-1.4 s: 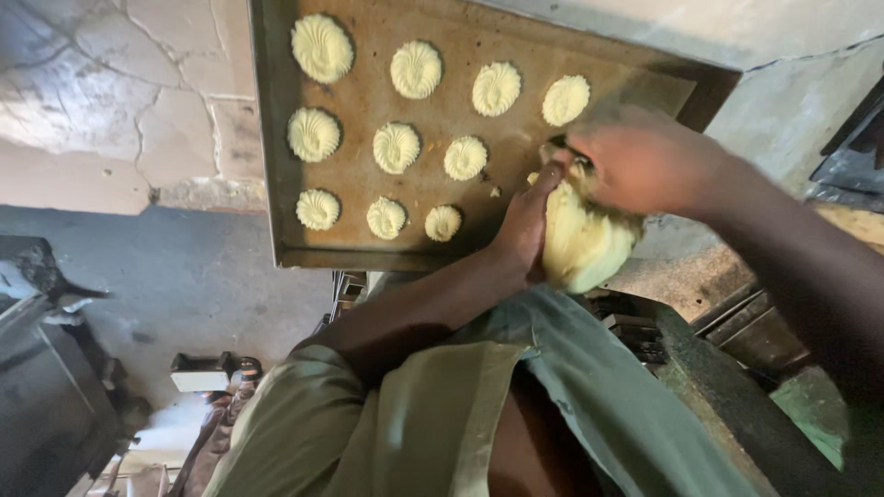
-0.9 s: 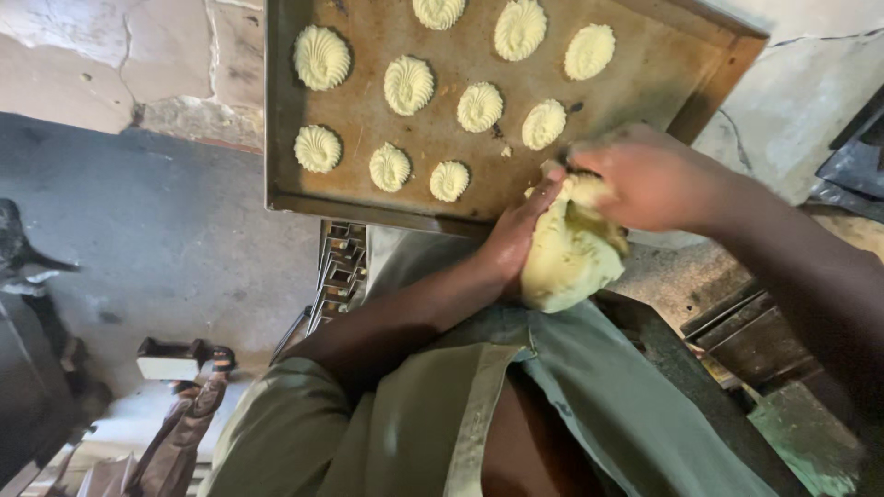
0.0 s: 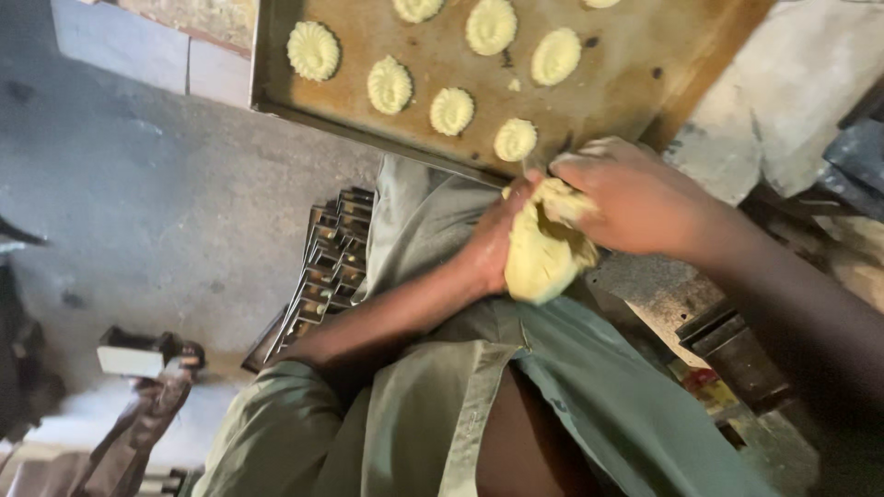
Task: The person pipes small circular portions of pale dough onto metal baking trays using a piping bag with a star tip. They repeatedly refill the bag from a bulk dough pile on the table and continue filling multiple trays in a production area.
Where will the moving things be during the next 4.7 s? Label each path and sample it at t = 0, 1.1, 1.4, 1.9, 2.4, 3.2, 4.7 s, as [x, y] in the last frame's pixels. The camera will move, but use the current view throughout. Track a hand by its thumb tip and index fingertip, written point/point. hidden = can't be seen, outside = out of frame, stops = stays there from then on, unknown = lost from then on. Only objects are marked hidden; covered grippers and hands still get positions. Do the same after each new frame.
lump of pale yellow dough: [544, 246] [493, 224] [490, 204] [633, 177] [673, 147] [604, 229] [599, 268]
metal star piping tip: [536, 166] [499, 142] [502, 117] [658, 90] [663, 57] [618, 153] [654, 165]
left hand: [529, 171]/[561, 175] [479, 141]/[553, 146] [508, 136]/[539, 146] [670, 100]/[669, 134] [675, 62]/[709, 88] [616, 158]/[642, 184] [652, 192]/[677, 173]
right hand: [565, 203]/[559, 162] [584, 92]/outside [576, 109]/[604, 13] [705, 145]/[693, 120] [670, 60]/[696, 68] [640, 189]/[638, 168] [702, 301]/[732, 197]

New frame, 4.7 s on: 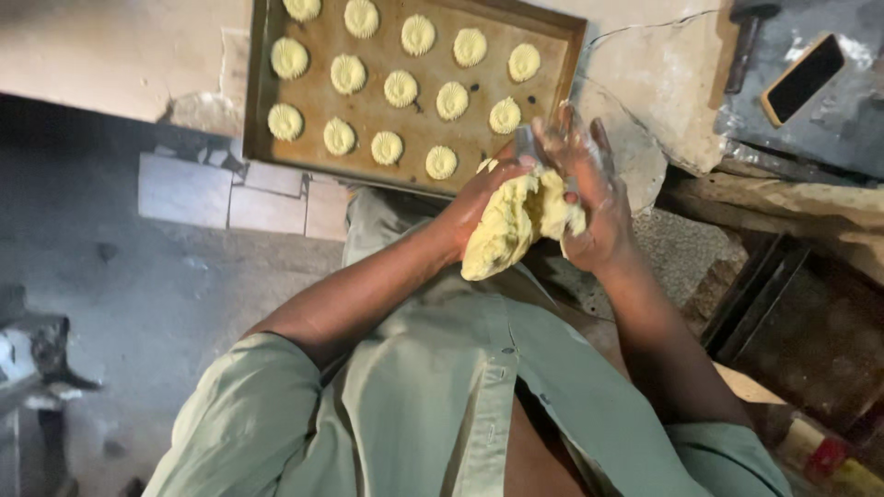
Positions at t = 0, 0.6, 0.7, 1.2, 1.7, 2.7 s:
lump of pale yellow dough: [506, 224] [340, 104] [328, 110] [316, 133] [235, 145] [410, 180]
metal star piping tip: [525, 144] [388, 13] [388, 29] [358, 74] [243, 68] [439, 100]
left hand: [526, 159]/[550, 149] [378, 26]/[422, 51] [373, 36]/[415, 61] [354, 84]/[379, 110] [236, 76]/[295, 93] [445, 115]/[460, 116]
right hand: [563, 205]/[560, 132] [368, 107]/[400, 4] [361, 115]/[392, 15] [357, 114]/[367, 52] [342, 63]/outside [458, 75]/[464, 40]

